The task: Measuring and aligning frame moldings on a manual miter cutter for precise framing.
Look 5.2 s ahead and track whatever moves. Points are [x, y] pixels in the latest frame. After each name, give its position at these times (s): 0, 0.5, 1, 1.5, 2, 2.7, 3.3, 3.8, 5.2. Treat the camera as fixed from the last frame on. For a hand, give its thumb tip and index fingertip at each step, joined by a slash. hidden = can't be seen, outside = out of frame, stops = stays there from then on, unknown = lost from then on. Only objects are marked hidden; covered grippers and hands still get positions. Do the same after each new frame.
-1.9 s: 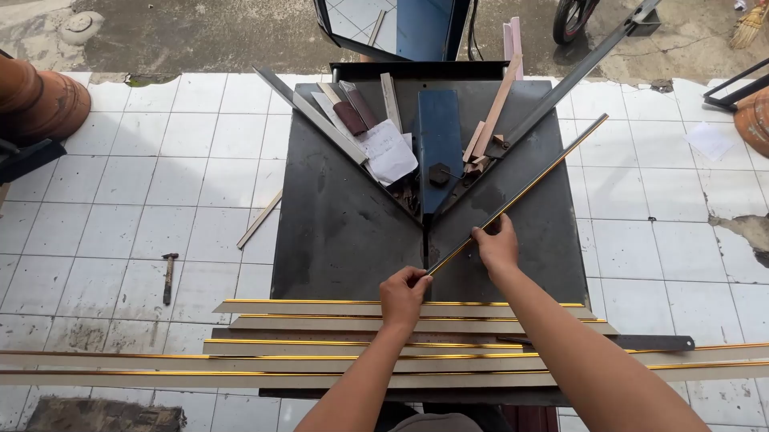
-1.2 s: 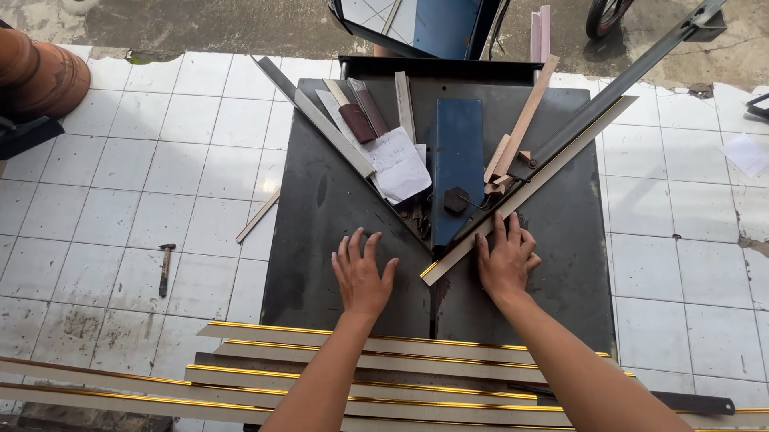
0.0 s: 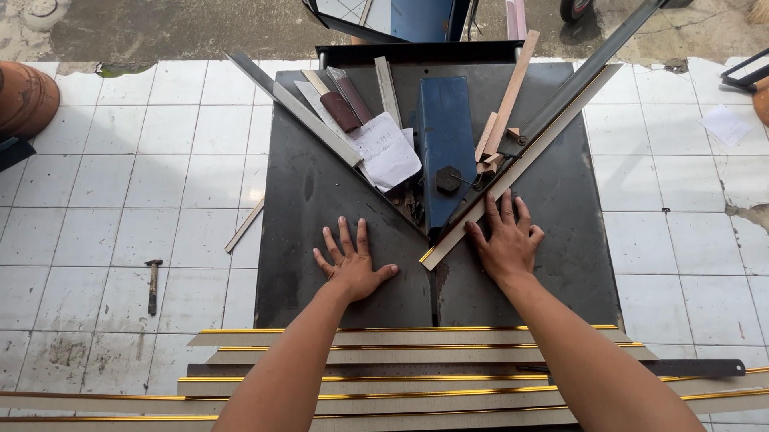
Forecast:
beige frame molding with gold edge: [521, 164] [520, 166] [513, 144] [523, 165] [522, 172] [528, 174] [528, 165] [525, 164] [523, 148]
small gold-edged molding offcut: hidden hidden [417, 239] [395, 249] hidden hidden hidden hidden hidden
left hand: [397, 267]/[361, 221] [397, 265]/[361, 219] [393, 240]/[358, 196] [400, 256]/[395, 243] [379, 245]/[366, 224] [380, 243]/[367, 224] [380, 243]/[367, 224] [381, 244]/[366, 224] [380, 227]/[366, 207]
right hand: [470, 222]/[488, 194] [470, 223]/[487, 195] [465, 198]/[481, 172] [465, 225]/[485, 197] [462, 241]/[459, 226] [471, 246]/[468, 237] [470, 228]/[477, 204] [462, 232]/[484, 198] [460, 214]/[479, 183]

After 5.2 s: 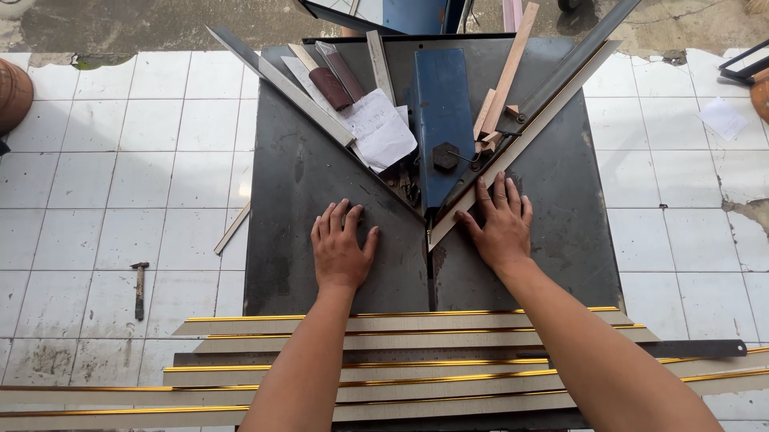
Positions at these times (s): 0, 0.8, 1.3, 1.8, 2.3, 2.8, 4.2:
beige frame molding with gold edge: [525, 144] [526, 166] [535, 168] [536, 168] [537, 156] [530, 160] [524, 123]
left hand: [375, 230]/[360, 208] [376, 248]/[360, 227] [375, 248]/[359, 227] [375, 247]/[361, 227] [375, 247]/[361, 227] [376, 248]/[361, 228] [373, 210]/[358, 191]
right hand: [459, 214]/[479, 181] [459, 238]/[479, 206] [463, 251]/[462, 240] [469, 241]/[467, 235] [468, 223]/[481, 198] [466, 227]/[477, 202] [460, 190]/[472, 168]

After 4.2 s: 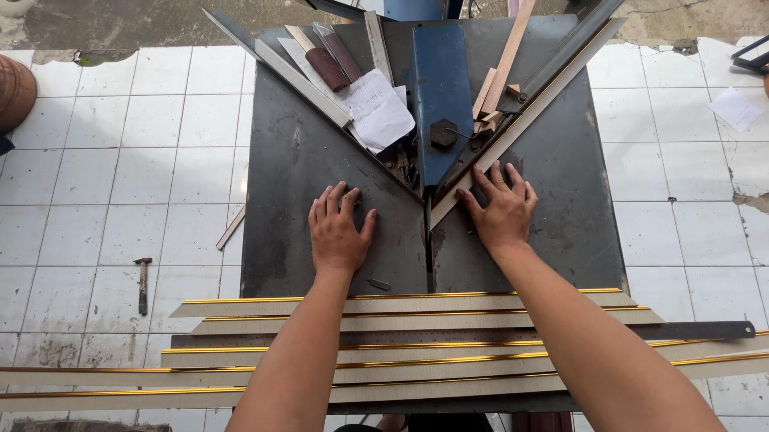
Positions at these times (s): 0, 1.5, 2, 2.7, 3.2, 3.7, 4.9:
beige frame molding with gold edge: [529, 121] [542, 164] [544, 148] [536, 152] [535, 152] [535, 153] [536, 161]
left hand: [372, 212]/[357, 192] [375, 247]/[359, 226] stops
right hand: [462, 191]/[474, 168] [467, 242]/[465, 234] [478, 219]/[496, 193] [468, 225]/[488, 195] [468, 226]/[487, 197] stops

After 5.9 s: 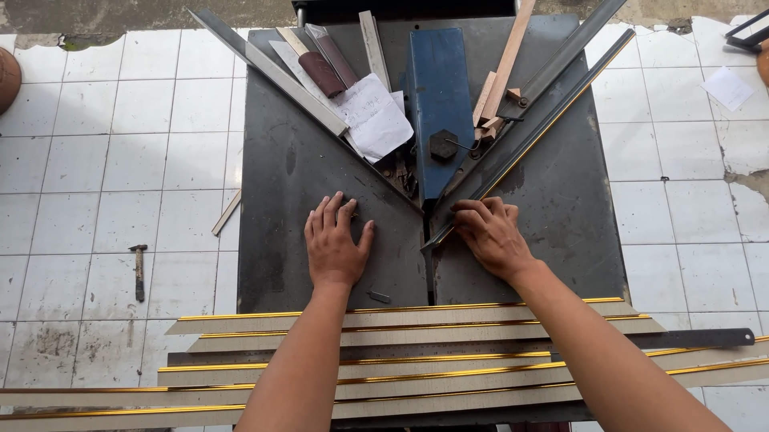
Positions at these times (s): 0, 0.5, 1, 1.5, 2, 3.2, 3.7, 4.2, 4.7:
beige frame molding with gold edge: [531, 140] [531, 136] [537, 133] [529, 128] [528, 128] [528, 119] [528, 125] [526, 120] [527, 128]
right hand: [457, 229]/[456, 221] [460, 222]/[458, 214] [464, 199]/[495, 168] [465, 195]/[483, 168] [461, 199]/[481, 170] [459, 187]/[477, 158] [458, 194]/[477, 165] [456, 187]/[475, 158] [453, 209]/[463, 194]

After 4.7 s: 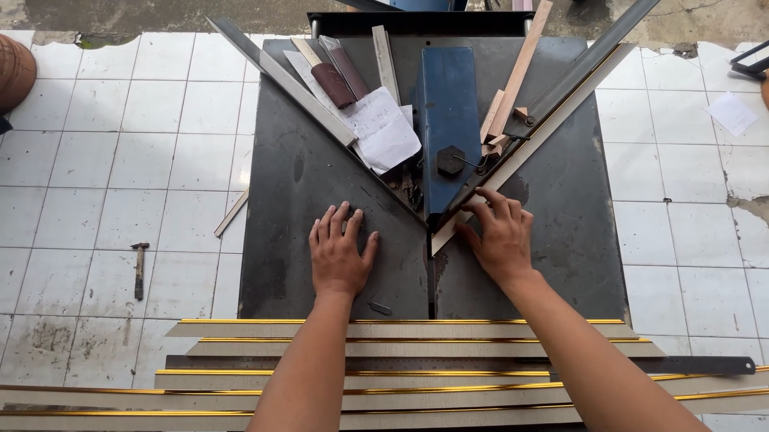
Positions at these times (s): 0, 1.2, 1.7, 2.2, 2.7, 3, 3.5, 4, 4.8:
beige frame molding with gold edge: [533, 148] [544, 144] [536, 145] [536, 145] [536, 138] [531, 115] [533, 134] [531, 134] [532, 140]
left hand: [374, 234]/[361, 214] [376, 233]/[361, 213] [376, 233]/[362, 213] [376, 233]/[361, 214] [378, 224]/[363, 206] [377, 200]/[361, 181] [377, 218]/[361, 200] stops
right hand: [458, 222]/[469, 208] [483, 210]/[491, 187] [468, 214]/[486, 184] [467, 215]/[485, 186] [466, 207]/[485, 178] [462, 183]/[480, 154] [465, 201]/[485, 172] stops

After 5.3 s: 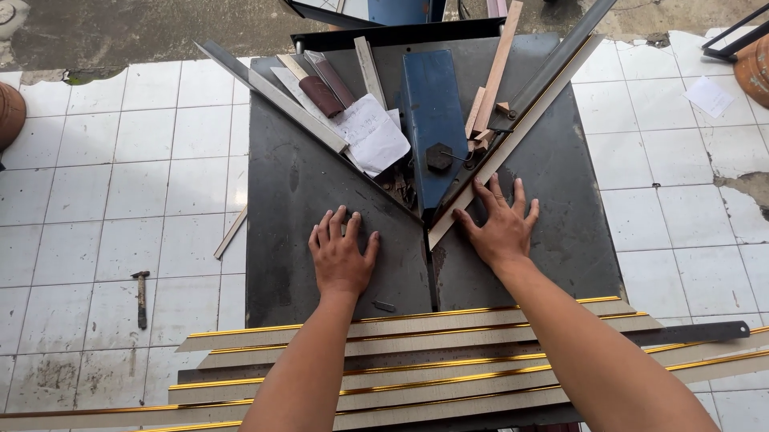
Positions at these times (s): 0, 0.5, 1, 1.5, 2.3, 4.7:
beige frame molding with gold edge: [517, 140] [517, 136] [509, 109] [515, 124] [528, 110] hidden
left hand: [375, 235]/[359, 219] [377, 229]/[360, 213] [373, 201]/[357, 185] [360, 211]/[353, 200] [556, 139]/[539, 108] unknown
right hand: [458, 211]/[475, 182] [459, 206]/[476, 178] [454, 177]/[470, 150] [457, 196]/[472, 169] [475, 183]/[480, 175] outside

